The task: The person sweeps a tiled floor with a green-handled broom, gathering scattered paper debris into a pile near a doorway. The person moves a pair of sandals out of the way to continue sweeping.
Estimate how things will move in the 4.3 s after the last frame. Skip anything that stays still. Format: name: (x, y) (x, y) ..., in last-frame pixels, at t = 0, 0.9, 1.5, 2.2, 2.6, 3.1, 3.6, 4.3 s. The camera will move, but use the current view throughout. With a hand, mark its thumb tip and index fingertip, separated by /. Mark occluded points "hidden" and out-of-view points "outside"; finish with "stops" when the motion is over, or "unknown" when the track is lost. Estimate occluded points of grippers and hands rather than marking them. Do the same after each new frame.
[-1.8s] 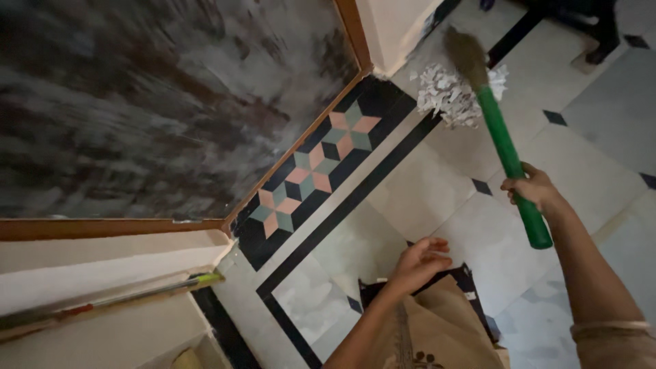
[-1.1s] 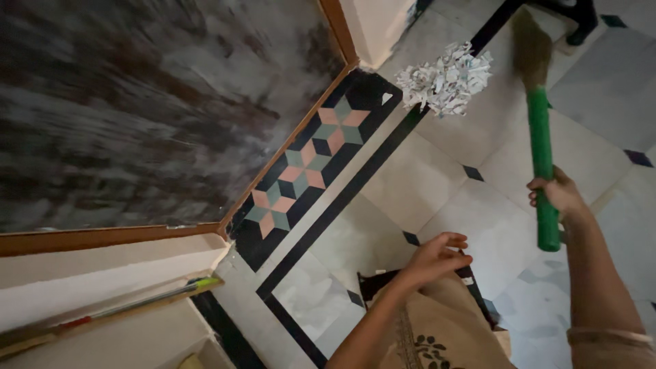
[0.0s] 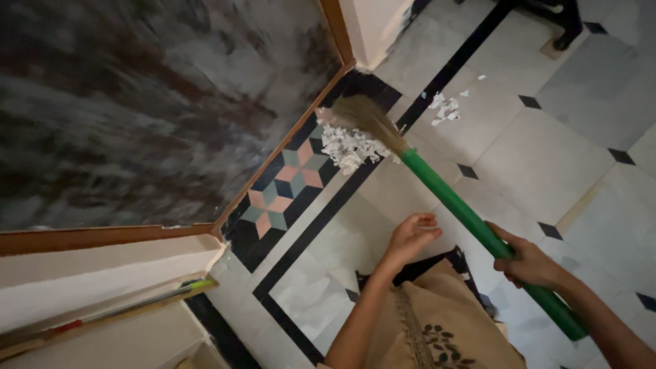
green-handled broom: (447, 197) (403, 167) (514, 167) (487, 183) (499, 169) (471, 173) (412, 168) (422, 208)
pile of white paper scraps: (352, 146) (347, 148) (362, 146) (371, 144) (375, 143) (375, 143) (362, 151) (364, 156)
left hand: (438, 231)/(434, 216) (422, 229)/(419, 218) (451, 235)/(447, 216) (480, 283)/(484, 237) (492, 262)/(469, 213) (450, 247)/(441, 239) (427, 257)/(423, 253) (457, 331)/(448, 332)
right hand: (493, 267)/(488, 224) (439, 222)/(433, 187) (539, 251)/(543, 220) (498, 239)/(498, 223) (480, 200)/(476, 201) (464, 194)/(465, 163) (406, 185)/(405, 168) (415, 207)/(411, 190)

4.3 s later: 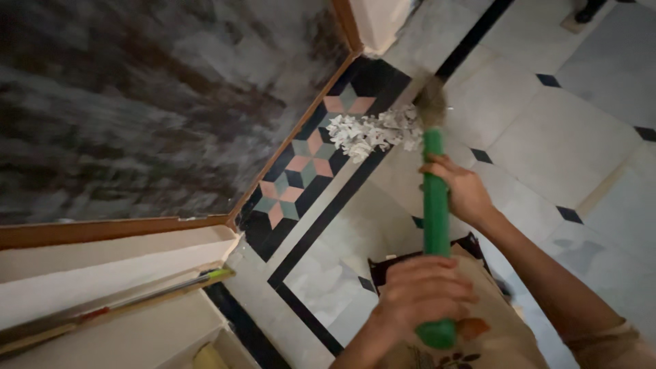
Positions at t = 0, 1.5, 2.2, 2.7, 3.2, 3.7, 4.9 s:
green-handled broom: (435, 184) (387, 187) (354, 242) (406, 233) (404, 226) (370, 258) (358, 168)
pile of white paper scraps: (374, 132) (351, 142) (307, 200) stops
left hand: (469, 306)/(459, 307) (424, 280)/(420, 271) (448, 342)/(441, 315) outside (422, 330)/(415, 320) outside (399, 235)/(388, 238)
right hand: (427, 186)/(424, 169) (394, 196)/(382, 186) (364, 246)/(349, 241) (410, 224)/(399, 213) (416, 227)/(403, 217) (383, 247)/(372, 237) (369, 187)/(360, 184)

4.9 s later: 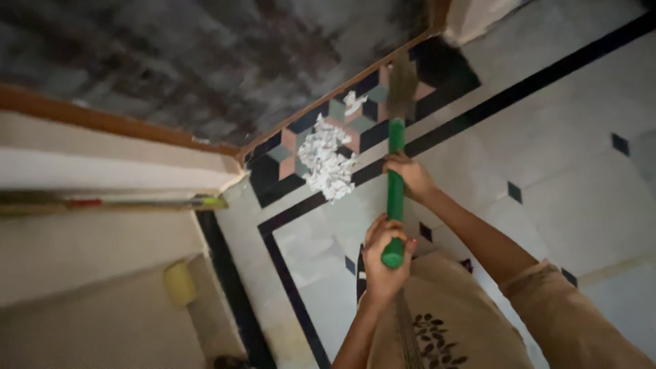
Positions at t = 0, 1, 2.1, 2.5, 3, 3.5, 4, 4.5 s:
green-handled broom: (396, 156) (325, 202) (346, 248) (302, 255) (264, 270) (239, 307) (231, 322) (311, 268)
pile of white paper scraps: (327, 159) (299, 175) (279, 208) (266, 218) (241, 231) (204, 280) (216, 274) (216, 274)
left hand: (413, 241)/(402, 239) (367, 286)/(359, 293) (349, 341)/(337, 346) (310, 338)/(300, 345) (288, 335)/(279, 341) (267, 363)/outside outside (302, 365)/outside
right hand: (394, 178)/(387, 171) (339, 205)/(328, 203) (360, 262)/(350, 240) (321, 265)/(310, 252) (285, 273)/(281, 272) (268, 307)/(259, 310) (255, 322)/(246, 328) (335, 262)/(322, 262)

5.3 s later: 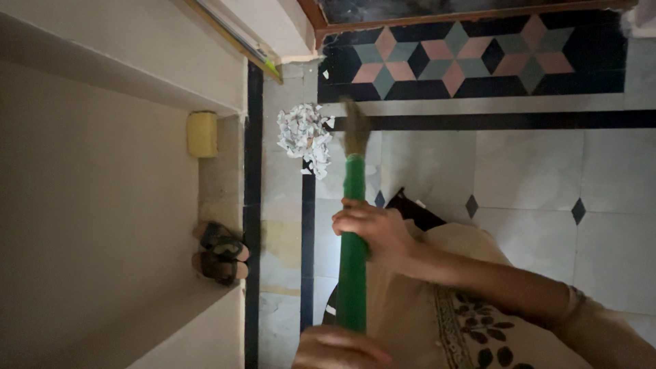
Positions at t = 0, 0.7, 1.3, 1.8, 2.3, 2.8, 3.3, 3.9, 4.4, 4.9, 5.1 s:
green-handled broom: (354, 213) (368, 211) (428, 180) (432, 176) (586, 120) (432, 109) (404, 155) (452, 159) outside outside outside
left hand: (370, 361)/(355, 363) (411, 359)/(383, 361) (445, 262)/(437, 266) (500, 331)/(469, 319) (568, 211)/(571, 190) (492, 189)/(485, 190) (551, 225)/(542, 221) (560, 253)/(540, 248) outside outside outside
right hand: (351, 240)/(344, 231) (367, 232)/(358, 223) (409, 195)/(410, 178) (414, 195)/(413, 176) (555, 131)/(565, 125) (418, 124)/(418, 115) (396, 175)/(391, 162) (464, 170)/(447, 160) (617, 155)/(640, 142) outside outside

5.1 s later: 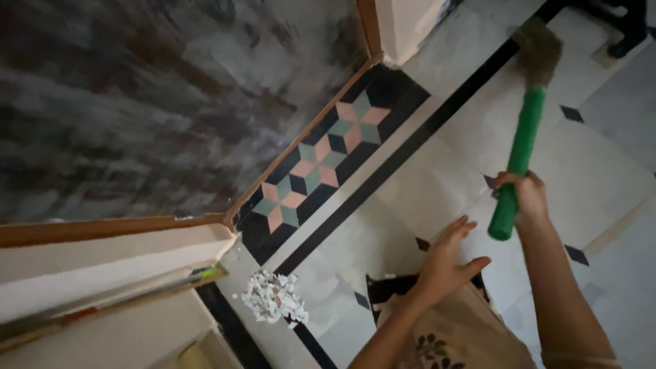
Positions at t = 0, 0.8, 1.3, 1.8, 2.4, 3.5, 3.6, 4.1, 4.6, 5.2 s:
green-handled broom: (528, 125) (517, 103) (534, 105) outside (486, 26) (512, 166) (490, 187) (523, 142) (509, 114) (527, 133)
left hand: (487, 260)/(473, 224) (465, 226)/(455, 208) (476, 218)/(469, 203) (455, 203)/(450, 190) (413, 208)/(410, 194) (442, 241)/(439, 227) (450, 244)/(446, 227) (453, 236)/(447, 222) (435, 208)/(427, 196) (451, 211)/(446, 200)
right hand: (505, 180)/(505, 172) (504, 164)/(526, 140) (528, 186)/(552, 142) (488, 15)/outside (474, 83)/(472, 83) (510, 253)/(534, 225) (508, 277)/(522, 249) (479, 217)/(496, 206) (466, 174)/(481, 167) (453, 183)/(467, 180)

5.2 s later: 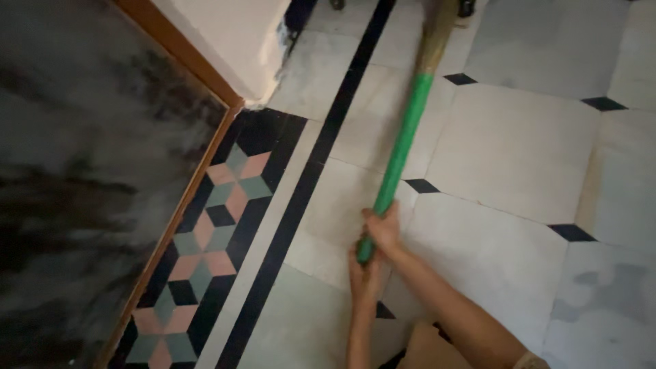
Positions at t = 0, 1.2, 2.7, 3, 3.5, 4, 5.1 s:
green-handled broom: (413, 115) (391, 108) (448, 111) (420, 126) (375, 165) (478, 144) (429, 246)
left hand: (375, 249)/(365, 238) (324, 273)/(326, 269) (425, 273)/(410, 265) (398, 283)/(394, 276) (427, 288)/(404, 272) (422, 332)/(418, 315) outside/(428, 343)
right hand: (365, 211)/(380, 202) (375, 190)/(402, 161) (466, 205)/(476, 170) (486, 221)/(476, 175) (432, 252)/(428, 206) (504, 246)/(512, 199) (503, 349)/(489, 283)

